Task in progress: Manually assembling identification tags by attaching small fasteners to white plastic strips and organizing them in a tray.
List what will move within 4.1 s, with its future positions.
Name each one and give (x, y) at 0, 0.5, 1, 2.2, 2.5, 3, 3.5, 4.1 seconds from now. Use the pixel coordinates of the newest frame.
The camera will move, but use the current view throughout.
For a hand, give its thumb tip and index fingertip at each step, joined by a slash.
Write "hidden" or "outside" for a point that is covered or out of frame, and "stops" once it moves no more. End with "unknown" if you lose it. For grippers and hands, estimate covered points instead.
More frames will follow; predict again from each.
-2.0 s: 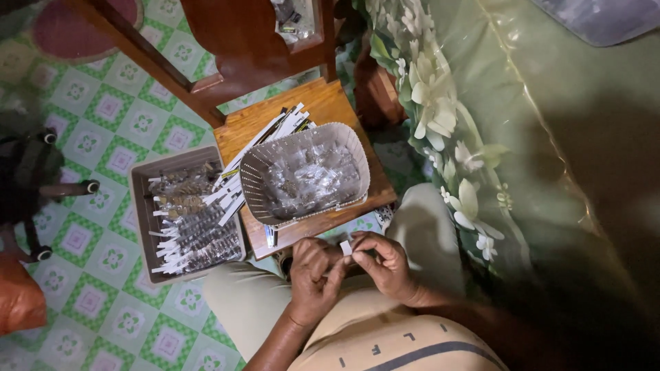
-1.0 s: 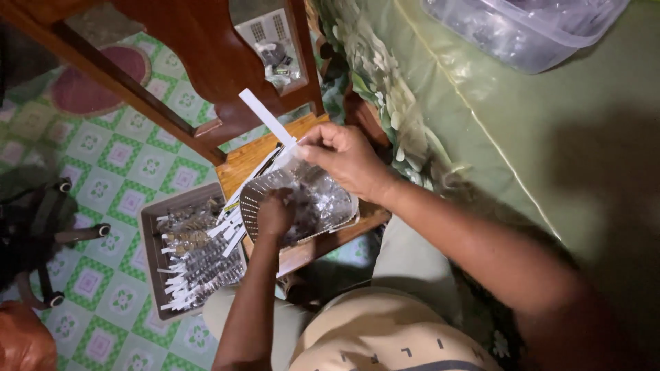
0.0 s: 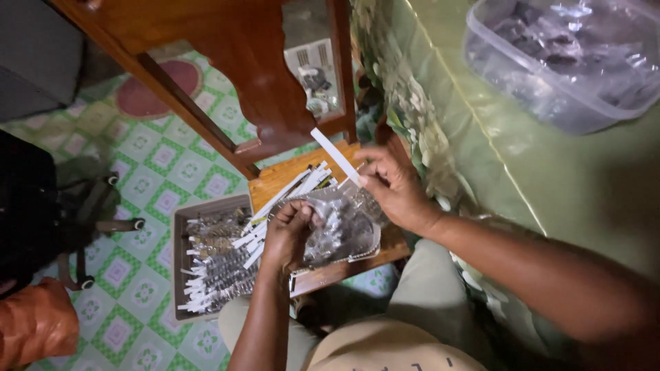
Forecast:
white strip with attached packets: (357, 180) (345, 179) (344, 191) (335, 201) stops
small clear plastic packet: (324, 214) (331, 203) (340, 207) (339, 206) (340, 206) (341, 204) (347, 200) (345, 199)
left hand: (309, 207)/(310, 206) (312, 199)/(318, 198) (333, 206)/(333, 198) (338, 202)/(309, 186) (339, 202)/(329, 203) (341, 201)/(329, 207) (347, 198)/(335, 203) (348, 197)/(337, 203)
right hand: (361, 178)/(354, 156) (351, 195)/(341, 187) (345, 201)/(344, 199) (349, 203)/(336, 186) (349, 205)/(336, 190) (342, 212)/(339, 198) (346, 208)/(346, 201) (348, 206)/(345, 198)

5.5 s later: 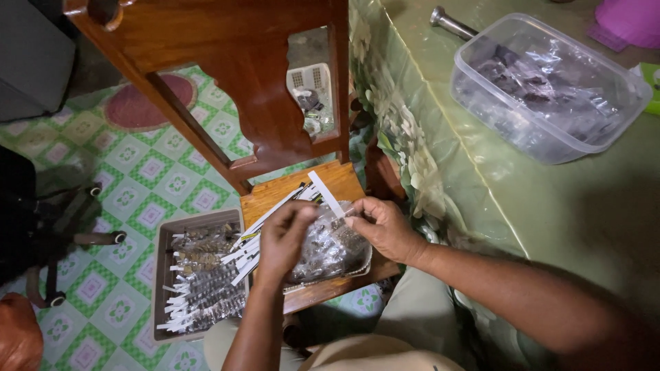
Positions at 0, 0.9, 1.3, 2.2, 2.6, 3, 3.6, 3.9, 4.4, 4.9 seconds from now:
white strip with attached packets: (339, 214) (342, 210) (338, 213) (322, 250) (321, 252) (322, 252) (324, 252) (325, 254) (324, 251) (329, 227)
small blue and silver stapler: hidden hidden (236, 275) (296, 243) (310, 242) (313, 242) (315, 244) (323, 247) (312, 250) (293, 243)
left hand: (317, 208)/(320, 207) (276, 292)/(272, 292) (254, 281)/(249, 286) (307, 262)/(290, 241) (317, 262)/(304, 240) (321, 259)/(308, 243) (324, 257)/(311, 244) (327, 258)/(317, 249) (328, 257)/(319, 251) (307, 248)/(300, 233)
right hand: (348, 221)/(345, 215) (348, 214)/(351, 215) (345, 216)/(348, 219) (343, 243)/(339, 238) (341, 247)/(338, 244) (343, 245)/(338, 244) (339, 258)/(339, 237) (330, 264)/(325, 236) (330, 265)/(329, 240) (339, 242)/(331, 217)

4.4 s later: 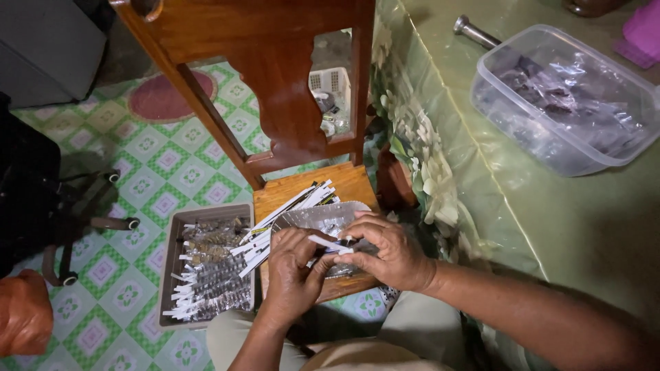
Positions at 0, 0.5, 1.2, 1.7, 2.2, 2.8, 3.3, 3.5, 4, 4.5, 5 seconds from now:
white strip with attached packets: (336, 247) (342, 226) (358, 219) (366, 226) (370, 249) (175, 296) (185, 296) (190, 293) (192, 277) (210, 267) (210, 267)
small blue and silver stapler: (326, 243) (306, 237) (268, 280) (273, 283) (278, 286) stops
left hand: (340, 253)/(331, 247) (318, 244)/(313, 229) (284, 282)/(274, 286) (253, 270)/(251, 271) (360, 279)/(355, 267) (180, 302)/(177, 308) (178, 303)/(169, 306) (181, 301)/(174, 302) (175, 283)/(163, 290) (183, 321)/(172, 329) (199, 300)/(188, 294)
right hand: (341, 262)/(341, 237) (350, 241)/(343, 216) (354, 220)/(352, 208) (365, 220)/(364, 208) (365, 245)/(357, 232) (370, 216)/(363, 209) (392, 195)/(381, 191) (400, 194)/(388, 189) (402, 199)/(389, 188) (399, 200)/(388, 195) (392, 203)/(379, 195)

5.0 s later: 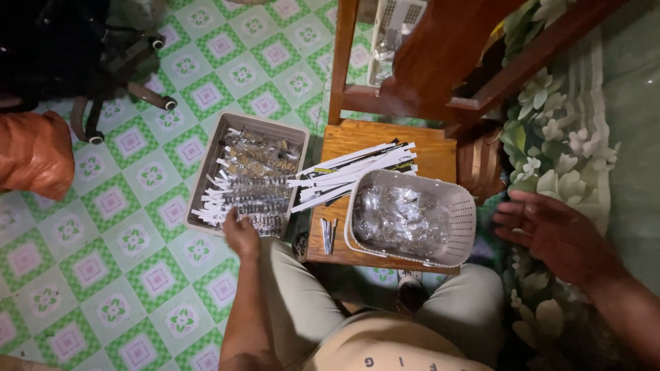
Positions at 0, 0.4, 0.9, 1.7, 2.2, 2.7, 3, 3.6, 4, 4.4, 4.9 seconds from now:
long white strip: hidden hidden hidden hidden (362, 152) (455, 221) (475, 265) (460, 242) (443, 203) (417, 197) (416, 226)
left hand: (243, 218)/(233, 207) (302, 211)/(296, 196) (308, 205)/(309, 203) (327, 187)/(323, 175) (342, 171)/(345, 170) (415, 239)/(425, 237) (453, 280)/(460, 269) (455, 255)/(445, 252) (401, 234)/(402, 223) (351, 223)/(351, 222) (328, 227)/(345, 209)
right hand: (530, 212)/(511, 194) (525, 214)/(505, 197) (530, 208)/(503, 199) (533, 205)/(504, 196) (512, 214)/(498, 197) (476, 243)/(477, 214) (484, 276)/(502, 264) (471, 242)/(463, 228) (477, 197)/(471, 190) (480, 199)/(462, 186) (480, 206)/(462, 193)

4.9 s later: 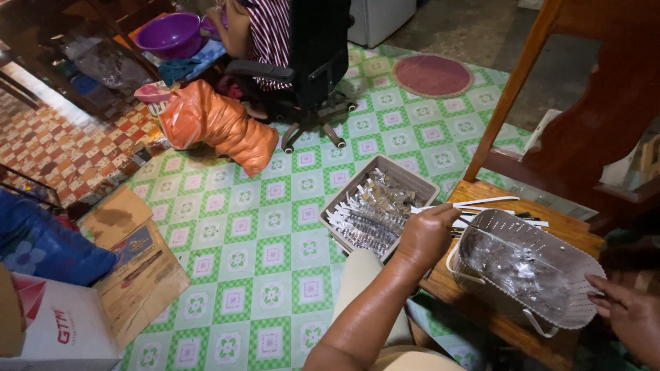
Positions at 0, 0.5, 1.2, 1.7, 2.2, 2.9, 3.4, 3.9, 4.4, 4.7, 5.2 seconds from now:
long white strip: (521, 247) (543, 267) (564, 271) (584, 259) (605, 279) (598, 215) outside outside outside outside outside
small clear plastic packet: hidden hidden hidden hidden hidden hidden hidden hidden (514, 252) (545, 254) (543, 266)
left hand: (441, 221)/(461, 211) (487, 261)/(505, 249) (517, 261)/(518, 259) (498, 268)/(500, 270) (500, 301)/(505, 296) (538, 275)/(539, 265) (605, 270)/(599, 256) (517, 261)/(515, 248) (520, 249)/(518, 250) (539, 252)/(534, 243) (542, 272)/(542, 252)
right hand: (609, 297)/(588, 276) (578, 323)/(589, 270) (623, 304)/(615, 298) outside outside (607, 270)/(609, 256) (616, 264)/(625, 259) (640, 263)/(645, 260) (641, 264)/(646, 261) (640, 267)/(649, 256) (646, 278)/(626, 262)

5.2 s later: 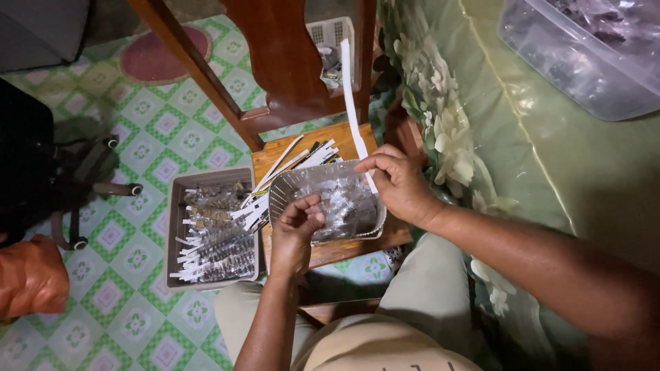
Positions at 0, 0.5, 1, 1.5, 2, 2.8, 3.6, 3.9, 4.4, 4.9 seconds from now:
long white strip: (353, 118) (345, 139) (322, 140) (323, 131) (335, 133) (320, 147) (322, 126) (326, 105) (318, 100) (315, 120)
small clear plastic packet: (324, 208) (329, 210) hidden hidden hidden hidden (331, 207) (348, 213) stops
left hand: (325, 215)/(317, 196) (326, 210)/(324, 206) (322, 217)/(283, 191) (336, 220)/(325, 198) (356, 225)/(336, 204) (358, 216)/(340, 202) (324, 206)/(322, 201) (344, 213)/(340, 208) stops
right hand: (376, 169)/(357, 169) (366, 182)/(349, 182) (347, 198)/(347, 199) (350, 191)/(352, 195) (352, 190)/(353, 195) (348, 201)/(346, 203) (357, 185)/(359, 137) (352, 184)/(353, 174) (346, 192)/(349, 180) (345, 198)/(343, 186)

